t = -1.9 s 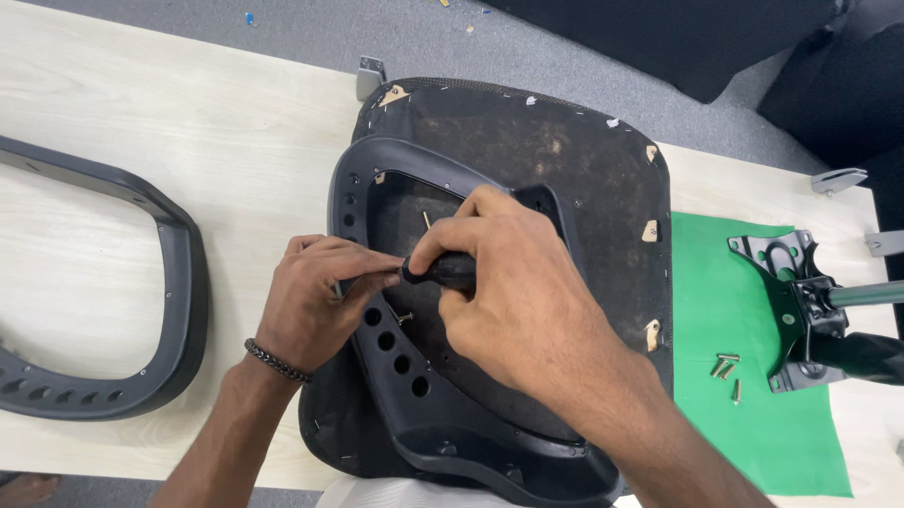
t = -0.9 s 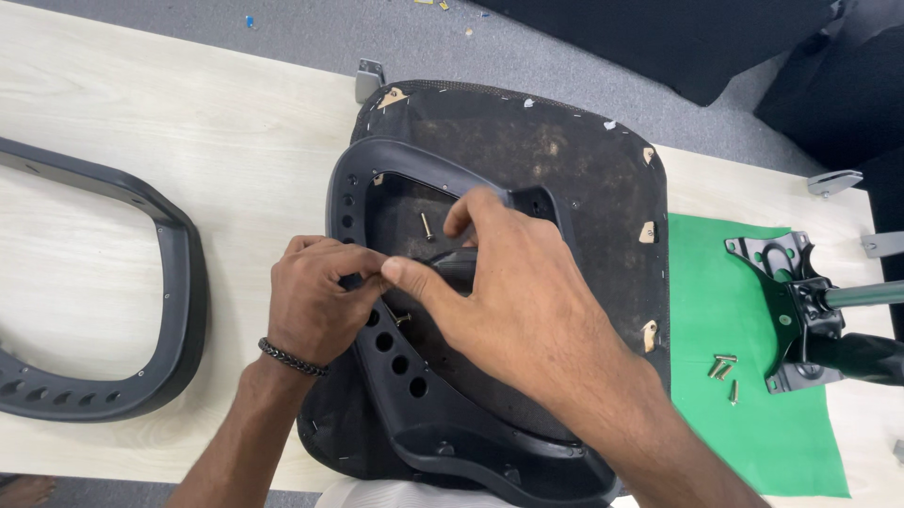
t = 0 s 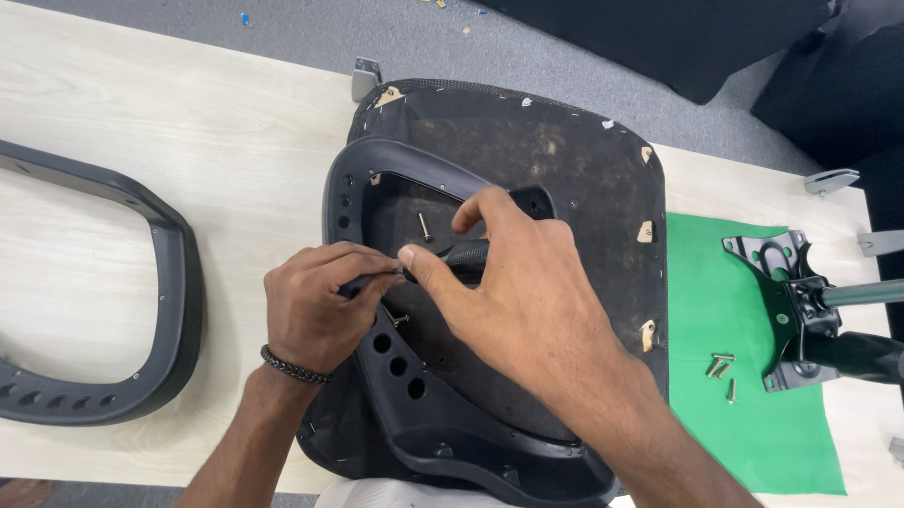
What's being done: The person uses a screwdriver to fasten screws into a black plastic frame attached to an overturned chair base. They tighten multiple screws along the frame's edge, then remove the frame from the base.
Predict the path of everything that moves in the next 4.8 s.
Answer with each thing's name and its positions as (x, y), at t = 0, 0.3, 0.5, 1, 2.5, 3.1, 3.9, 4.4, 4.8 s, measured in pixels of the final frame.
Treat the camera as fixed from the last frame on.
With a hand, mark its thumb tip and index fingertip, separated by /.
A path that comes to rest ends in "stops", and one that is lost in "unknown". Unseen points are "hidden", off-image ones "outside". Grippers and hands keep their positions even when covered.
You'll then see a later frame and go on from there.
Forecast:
black-handled screwdriver: (446, 260) (437, 263) (424, 267) (439, 269) (425, 270) (439, 268) (434, 259) (431, 261) (415, 247)
left hand: (399, 274)/(391, 268) (397, 282)/(397, 261) (393, 274)/(390, 269) (400, 287)/(404, 267) (390, 283)/(393, 269) (396, 284)/(400, 271) (394, 281)/(393, 273) (397, 288)/(397, 268) (379, 271)/(372, 269)
right hand: (431, 271)/(477, 247) (436, 295)/(431, 257) (394, 301)/(407, 227) (422, 294)/(432, 255) (427, 296)/(443, 241) (432, 297)/(439, 256) (423, 285)/(440, 237) (425, 281)/(445, 243) (395, 289)/(442, 274)

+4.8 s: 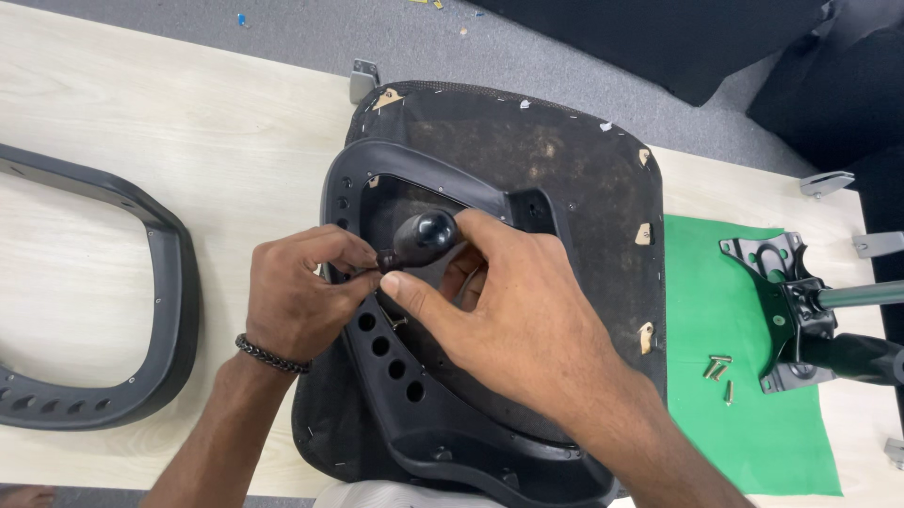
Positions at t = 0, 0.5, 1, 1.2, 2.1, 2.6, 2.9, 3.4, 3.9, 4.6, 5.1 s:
black-handled screwdriver: (412, 246) (427, 257) (430, 259) (426, 257) (435, 266) (438, 268) (439, 267) (448, 262) (453, 266) (453, 269) (457, 261)
left hand: (376, 269)/(369, 267) (389, 281)/(393, 267) (390, 284)/(394, 263) (386, 276)/(386, 269) (396, 282)/(393, 272) (405, 289)/(401, 268) (404, 281)/(404, 269) (409, 277)/(407, 258) (404, 271)/(407, 252) (403, 277)/(411, 248) (399, 269)/(392, 251)
right hand: (392, 288)/(440, 272) (417, 282)/(424, 243) (414, 279)/(431, 239) (419, 289)/(421, 237) (430, 295)/(443, 249) (436, 281)/(448, 253) (453, 295)/(441, 261) (454, 244)/(473, 258) (453, 283)/(446, 245) (463, 298)/(458, 257) (451, 276)/(451, 247)

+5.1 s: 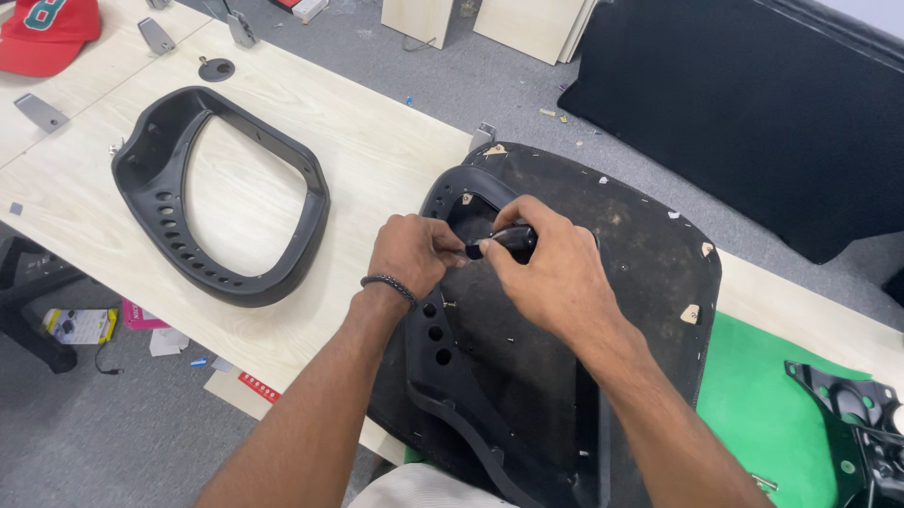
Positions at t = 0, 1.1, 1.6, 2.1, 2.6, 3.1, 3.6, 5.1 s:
black-handled screwdriver: (500, 244) (494, 257) (500, 244) (507, 255) (516, 257) (532, 264) (508, 257) (489, 250)
left hand: (461, 262)/(460, 248) (462, 270)/(461, 256) (461, 269)/(462, 258) (436, 268)/(439, 260) (435, 272)/(434, 266) (437, 275)/(427, 256) (429, 264)/(396, 231) (428, 271)/(406, 242)
right hand: (491, 250)/(500, 236) (501, 232)/(525, 226) (497, 262)/(502, 229) (504, 251)/(509, 248) (519, 255)/(517, 256) (543, 253)/(538, 257) (515, 249)/(514, 253) (478, 261)/(509, 278)

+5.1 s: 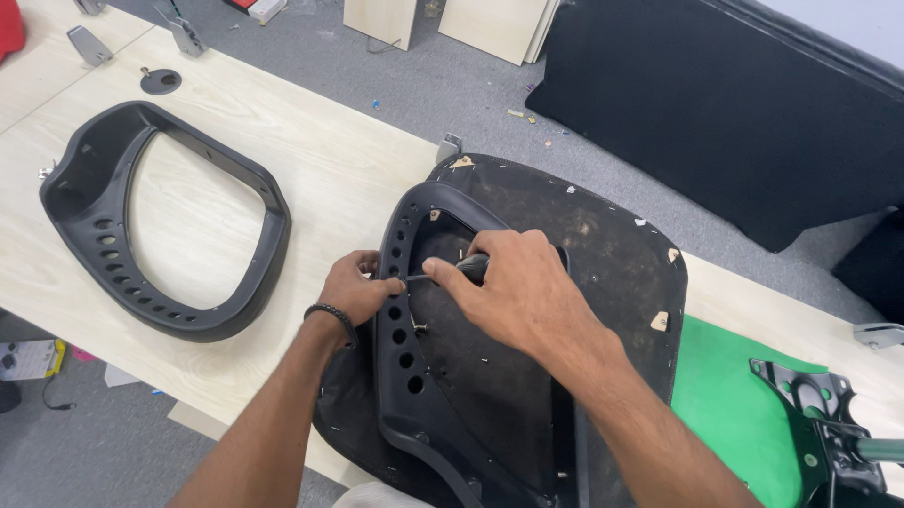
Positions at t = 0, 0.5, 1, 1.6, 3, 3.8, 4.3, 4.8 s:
black-handled screwdriver: (462, 270) (463, 271) (467, 269) (459, 273) (477, 268) (495, 261) (452, 280) (424, 271)
left hand: (401, 288)/(377, 257) (401, 293)/(383, 253) (402, 292)/(380, 251) (402, 290)/(382, 250) (397, 282)/(385, 256) (394, 291)/(393, 278) (395, 287)/(394, 274) (396, 292)/(390, 268)
right hand: (450, 283)/(484, 298) (450, 287)/(471, 249) (445, 271)/(472, 241) (458, 285)/(466, 241) (480, 280)/(483, 256) (491, 272)/(515, 242) (432, 290)/(441, 293) (407, 279)/(418, 289)

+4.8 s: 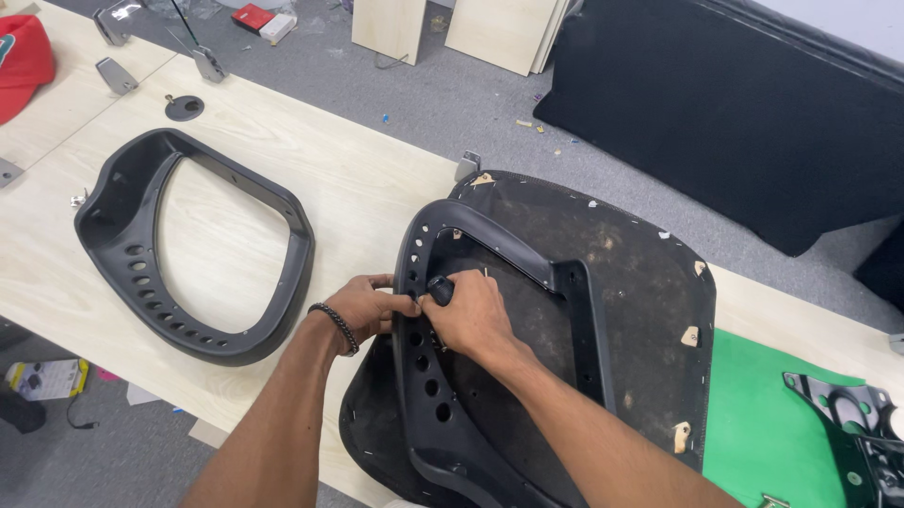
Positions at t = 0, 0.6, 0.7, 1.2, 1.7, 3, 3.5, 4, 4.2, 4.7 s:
black-handled screwdriver: (441, 291) (443, 280) (442, 281) (469, 308) (492, 332) (502, 251) (510, 256) (541, 278) (563, 286) (560, 310)
black plastic armrest frame with holes: (427, 375) (426, 373) (427, 373) (426, 373) (427, 384) (417, 386) (415, 387) (429, 402) (431, 401) (429, 409)
left hand: (413, 312)/(404, 287) (415, 313)/(415, 282) (419, 315)/(415, 284) (425, 295)/(407, 285) (425, 290)/(386, 264) (426, 266)/(417, 255) (423, 269)/(397, 226) (452, 285)/(456, 282) (463, 307)/(457, 308) (468, 338)/(449, 337)
right hand: (424, 299)/(435, 309) (421, 298)/(440, 306) (419, 296)/(443, 303) (458, 333)/(489, 319) (496, 358)/(509, 351) (493, 250)/(511, 240) (506, 253)/(520, 246) (553, 268)/(558, 264) (580, 271)/(583, 271) (591, 297)/(581, 300)

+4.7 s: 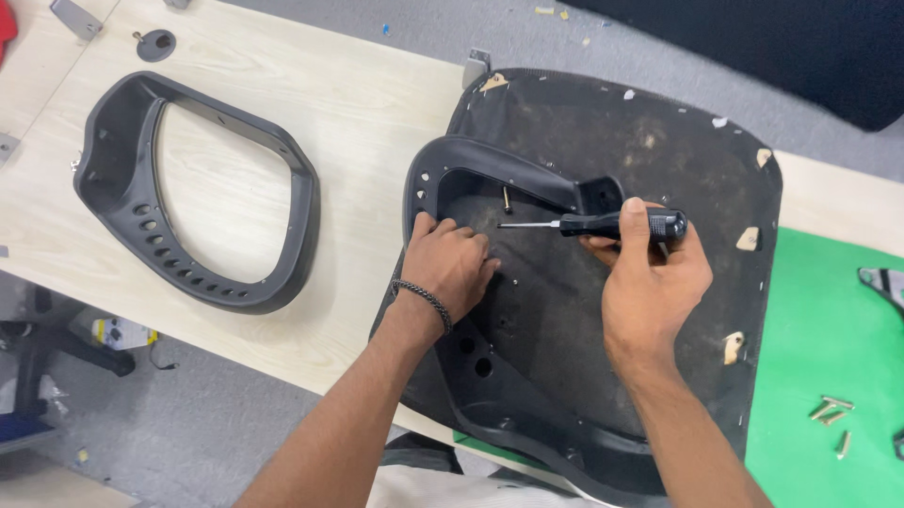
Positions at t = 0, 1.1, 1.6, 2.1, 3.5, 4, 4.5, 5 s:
black-handled screwdriver: (596, 224) (591, 245) (590, 244) (591, 245) (587, 245) (617, 220) (522, 170) (505, 165)
black plastic armrest frame with holes: (460, 339) (459, 330) (459, 330) (459, 330) (459, 330) (453, 326) (436, 316) (438, 322)
left hand: (495, 263)/(475, 264) (494, 257)/(495, 254) (505, 264)/(495, 261) (499, 261)/(497, 259) (505, 268)/(492, 267) (435, 209)/(420, 177) (424, 181)/(415, 178) (426, 190)/(421, 184)
right hand: (633, 206)/(622, 210) (623, 238)/(616, 238) (621, 237)/(616, 237) (623, 236)/(615, 237) (616, 239)/(611, 242) (655, 217)/(644, 216) (531, 167)/(542, 163) (507, 166)/(523, 163)

